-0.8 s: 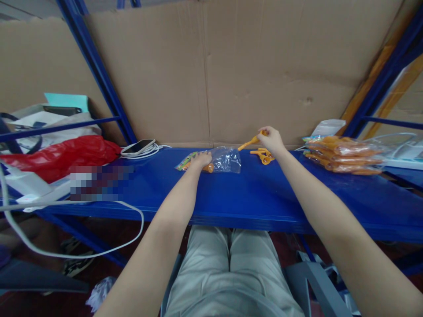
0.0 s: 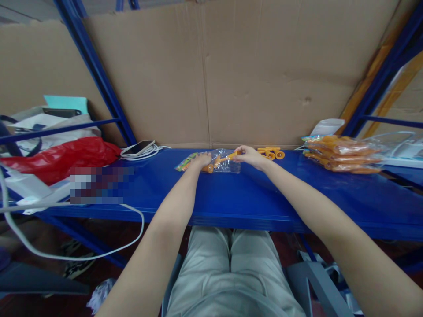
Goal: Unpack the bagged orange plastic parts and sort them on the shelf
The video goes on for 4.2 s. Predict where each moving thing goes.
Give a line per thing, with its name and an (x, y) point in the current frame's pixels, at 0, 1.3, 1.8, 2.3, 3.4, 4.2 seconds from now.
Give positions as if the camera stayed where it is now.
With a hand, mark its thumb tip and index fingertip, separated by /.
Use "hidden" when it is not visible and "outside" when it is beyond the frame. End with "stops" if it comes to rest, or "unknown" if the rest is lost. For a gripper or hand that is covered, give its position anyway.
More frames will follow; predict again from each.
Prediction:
orange plastic horn-shaped part: (227, 158) hidden (222, 159) (223, 158) hidden (217, 157)
orange plastic horn-shaped part: (262, 156) (262, 156) (262, 156) (262, 156) (258, 153) (260, 146)

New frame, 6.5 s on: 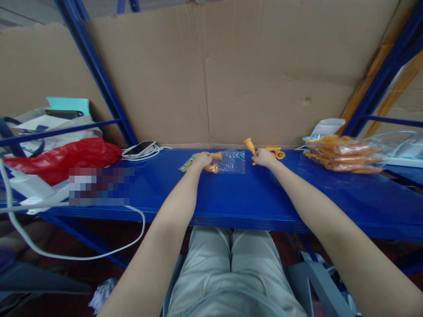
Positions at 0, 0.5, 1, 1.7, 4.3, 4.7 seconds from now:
orange plastic horn-shaped part: (215, 156) (216, 157) (218, 158) (220, 162) hidden (216, 167)
orange plastic horn-shaped part: (252, 149) (249, 150) (239, 158) (236, 159) (228, 158) (231, 160)
left hand: (209, 155)/(211, 157) (209, 156)/(210, 157) (212, 154)/(212, 158) (218, 153)/(218, 159) unknown
right hand: (254, 158)/(255, 159) (259, 153)/(256, 152) (250, 161)/(249, 158) (245, 161)/(245, 156) (238, 161)/(234, 158) (239, 161)/(235, 160)

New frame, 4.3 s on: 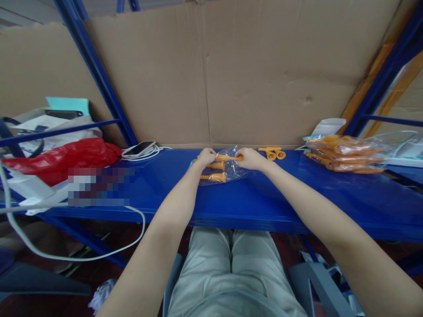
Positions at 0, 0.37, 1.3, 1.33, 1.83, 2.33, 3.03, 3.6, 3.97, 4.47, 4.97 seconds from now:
orange plastic horn-shaped part: (229, 158) (231, 160) (228, 159) (227, 159) (222, 161) (219, 160) (221, 163) hidden hidden hidden hidden
orange plastic horn-shaped part: (270, 154) (270, 154) (270, 154) (270, 154) (270, 154) (270, 154) (270, 154) (270, 154) (270, 154) (266, 151) (252, 162)
right hand: (239, 161)/(234, 158) (239, 161)/(236, 160) (227, 169)/(226, 156) (227, 168)/(227, 155) (227, 166)/(227, 159) (229, 159)/(230, 157) (225, 167)/(232, 167) (231, 164)/(229, 166) (239, 163)/(234, 165) (267, 156)/(264, 155) (258, 161)/(248, 160)

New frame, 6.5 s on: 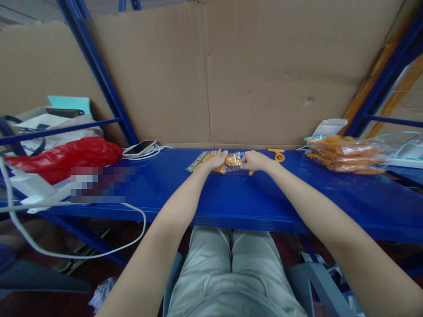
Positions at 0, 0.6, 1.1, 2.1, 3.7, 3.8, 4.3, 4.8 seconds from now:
clear plastic bag with printed header: (223, 164) (223, 164) (223, 163) hidden (229, 163) stops
orange plastic horn-shaped part: (238, 163) (236, 164) (234, 162) (229, 159) (230, 160) (230, 160) hidden hidden
left hand: (226, 152)/(226, 151) (230, 158)/(233, 160) (234, 151)/(236, 153) unknown
right hand: (244, 165)/(245, 170) (242, 166)/(245, 171) (241, 165)/(241, 169) (234, 162)/(237, 165) (242, 166)/(248, 169) (242, 166)/(248, 168) (234, 167)/(239, 168) (269, 146)/(266, 150)

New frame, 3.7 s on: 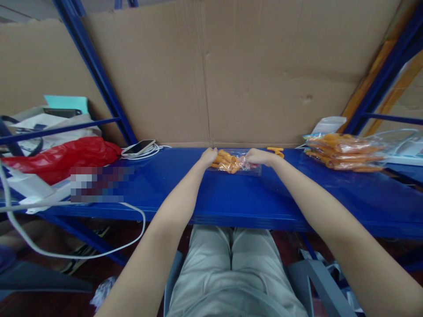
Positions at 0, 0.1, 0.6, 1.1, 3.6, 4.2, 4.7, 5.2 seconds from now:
orange plastic horn-shaped part: (278, 152) (278, 152) (278, 152) (275, 152) (240, 160) (237, 161) (233, 160) hidden
left hand: (217, 147)/(218, 150) (218, 146)/(218, 150) (220, 148)/(221, 152) (225, 153)/(227, 151) (211, 144)/(215, 150) (218, 145)/(222, 148) stops
right hand: (241, 164)/(248, 168) (242, 165)/(247, 167) (234, 165)/(238, 167) (268, 144)/(266, 148) (240, 163)/(241, 163) (236, 163)/(238, 164) (243, 159)/(235, 154) (244, 161)/(239, 156)

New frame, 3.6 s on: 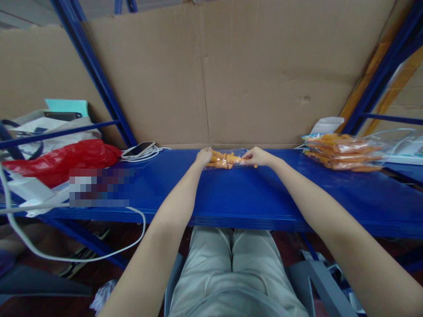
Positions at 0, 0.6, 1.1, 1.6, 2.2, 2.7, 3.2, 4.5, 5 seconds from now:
clear plastic bag with printed header: (225, 161) (228, 162) (228, 161) (228, 161) (229, 162) (228, 162) (223, 159) (239, 173) (240, 173)
left hand: (211, 146)/(215, 151) (217, 147)/(222, 150) (217, 147)/(220, 151) (219, 145)/(220, 151) (217, 149)/(219, 153) (220, 154)/(220, 155) (210, 155)/(208, 154) (229, 157)/(228, 164) (225, 157)/(221, 162)
right hand: (239, 164)/(240, 164) (235, 164)/(237, 165) (242, 160)/(234, 155) (243, 162)/(238, 158) (241, 163)/(242, 161) (240, 163)/(243, 163) (237, 147)/(239, 158) (254, 153)/(252, 154) (248, 157)/(252, 159)

